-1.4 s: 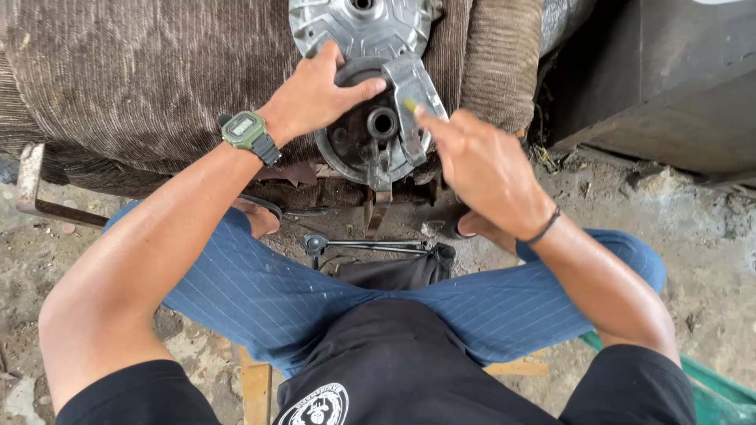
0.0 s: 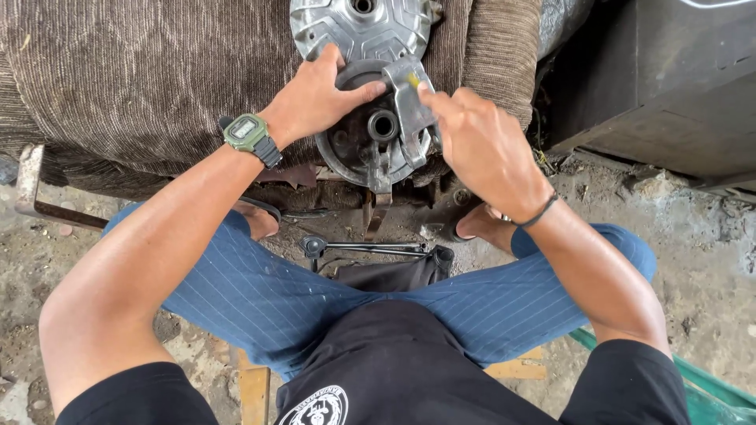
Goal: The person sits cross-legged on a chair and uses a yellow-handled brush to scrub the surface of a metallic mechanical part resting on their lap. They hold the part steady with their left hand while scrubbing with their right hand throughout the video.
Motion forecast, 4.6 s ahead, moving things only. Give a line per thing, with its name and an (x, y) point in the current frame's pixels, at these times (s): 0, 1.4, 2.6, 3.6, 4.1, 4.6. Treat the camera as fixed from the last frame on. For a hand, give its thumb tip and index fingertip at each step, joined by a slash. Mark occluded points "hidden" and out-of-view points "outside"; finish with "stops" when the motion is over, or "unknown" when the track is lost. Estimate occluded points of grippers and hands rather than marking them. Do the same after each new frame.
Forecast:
yellow-handled brush: (425, 93) (423, 126) (430, 114) (427, 120) (419, 128) (422, 126)
right hand: (440, 113)/(425, 87) (449, 147)/(421, 117) (452, 134)/(423, 101) (454, 139)/(421, 105) (447, 147)/(417, 118) (459, 149)/(421, 117)

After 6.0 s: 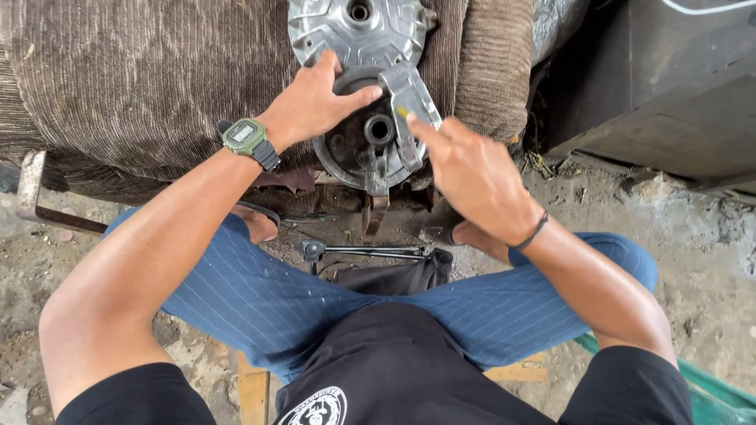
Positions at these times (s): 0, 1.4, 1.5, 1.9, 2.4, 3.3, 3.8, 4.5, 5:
yellow-handled brush: (415, 123) (425, 120) (422, 102) (423, 97) (436, 121) (411, 116) (411, 115) (420, 118) (425, 124)
left hand: (379, 94)/(343, 89) (379, 94)/(340, 88) (382, 94)/(341, 88) (378, 92)/(341, 86) (379, 92)/(340, 88) (379, 97)/(340, 88) (371, 88)/(345, 85) (356, 92)/(345, 89) (378, 100)/(345, 88)
right hand: (441, 139)/(411, 116) (452, 142)/(422, 114) (446, 125)/(423, 97) (450, 127)/(423, 92) (451, 140)/(436, 124) (421, 142)/(408, 111) (420, 140)/(408, 110) (429, 138)/(415, 113) (438, 144)/(415, 108)

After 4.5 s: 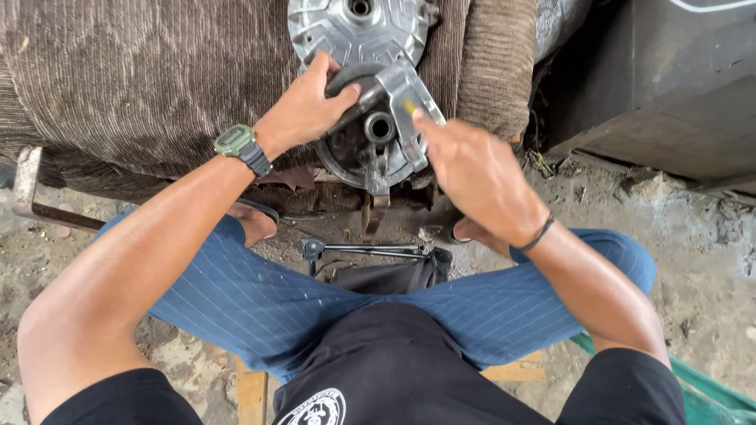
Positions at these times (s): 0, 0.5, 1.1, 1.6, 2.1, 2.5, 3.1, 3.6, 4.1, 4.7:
yellow-handled brush: (422, 118) (427, 124) (416, 138) (428, 118) (427, 120) (429, 111) (428, 116) (411, 118) (423, 118) (412, 138)
left hand: (356, 91)/(345, 88) (379, 99)/(345, 86) (379, 99)/(343, 85) (381, 101)/(343, 86) (380, 100)/(341, 84) (379, 100)/(341, 83) (380, 101)/(340, 86) (380, 102)/(342, 82) (381, 103)/(346, 87) (372, 105)/(349, 83)
right hand: (431, 138)/(417, 112) (439, 145)/(417, 108) (428, 164)/(412, 129) (439, 141)/(425, 108) (436, 147)/(426, 117) (435, 132)/(425, 108) (440, 136)/(426, 112) (424, 146)/(409, 114) (433, 143)/(417, 104) (424, 163)/(408, 133)

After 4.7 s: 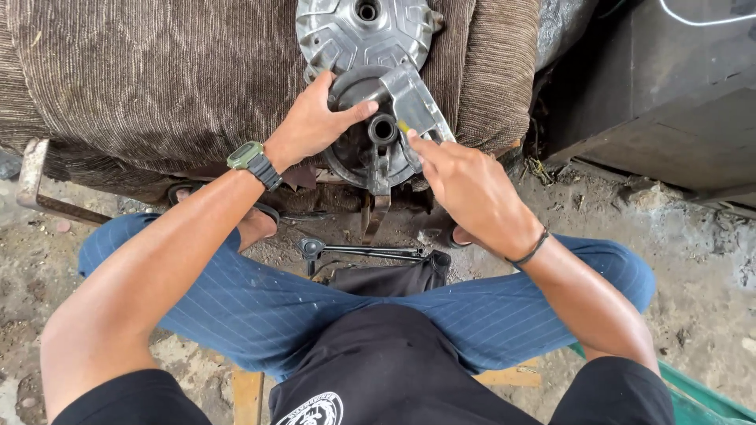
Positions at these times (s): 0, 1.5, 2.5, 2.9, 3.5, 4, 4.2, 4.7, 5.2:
yellow-handled brush: (415, 138) (434, 124) (424, 132) (439, 115) (431, 128) (438, 118) (425, 129) (414, 137) (427, 124)
left hand: (376, 104)/(354, 84) (379, 108)/(366, 80) (390, 110)/(359, 89) (389, 108)/(359, 92) (393, 108)/(362, 97) (385, 109)/(354, 92) (387, 108)/(358, 93) (389, 111)/(357, 96) (382, 106)/(368, 79)
right hand: (426, 163)/(411, 134) (443, 142)/(428, 113) (436, 151)/(421, 134) (446, 139)/(432, 127) (434, 148)/(424, 134) (445, 139)/(434, 126) (437, 149)/(422, 138) (421, 154)/(409, 142) (432, 144)/(418, 108)

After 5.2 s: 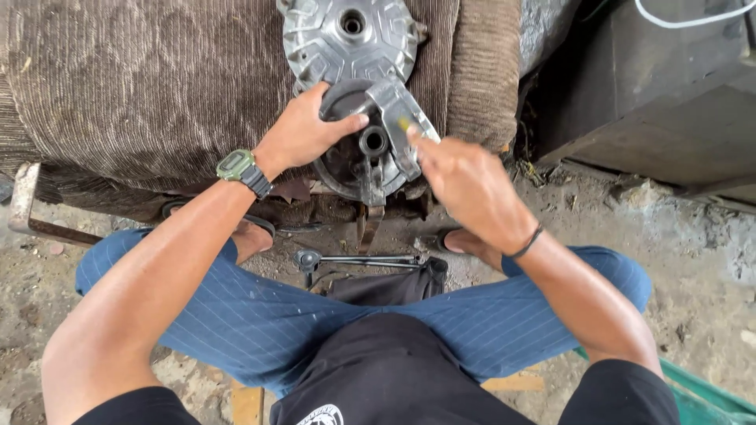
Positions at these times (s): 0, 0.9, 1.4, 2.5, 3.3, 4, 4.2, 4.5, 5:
yellow-handled brush: (416, 135) (405, 140) (405, 132) (405, 123) (411, 135) (404, 136) (405, 126) stops
left hand: (371, 118)/(357, 92) (367, 118)/(348, 100) (377, 123)/(348, 109) (379, 124)/(348, 108) (375, 123)/(345, 106) (380, 123)/(349, 108) (385, 120)/(353, 106) (376, 122)/(345, 106) (365, 117)/(350, 93)
right hand: (422, 153)/(406, 119) (415, 163)/(403, 133) (416, 152)/(398, 142) (416, 143)/(400, 134) (424, 152)/(407, 141) (414, 157)/(401, 142) (417, 147)/(397, 126) (414, 152)/(401, 142) (415, 158)/(400, 125)

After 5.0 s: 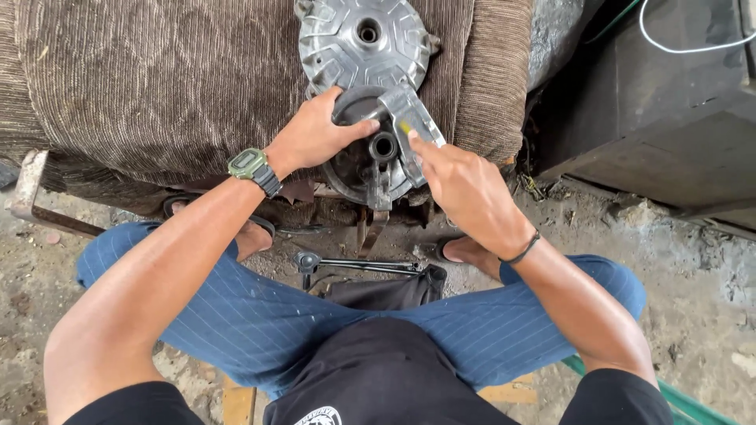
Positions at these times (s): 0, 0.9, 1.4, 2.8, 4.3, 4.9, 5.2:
yellow-handled brush: (415, 137) (427, 123) (412, 102) (420, 134) (415, 164) (402, 130) (415, 167)
left hand: (378, 123)/(363, 99) (390, 133)/(358, 114) (392, 127)/(358, 109) (388, 131)/(352, 100) (378, 125)/(354, 97) (376, 125)/(358, 105) (377, 123)/(338, 83)
right hand: (426, 165)/(412, 133) (430, 144)/(423, 133) (418, 123)/(407, 113) (426, 153)/(410, 140) (414, 181)/(412, 159) (403, 148)/(398, 128) (418, 189)/(414, 166)

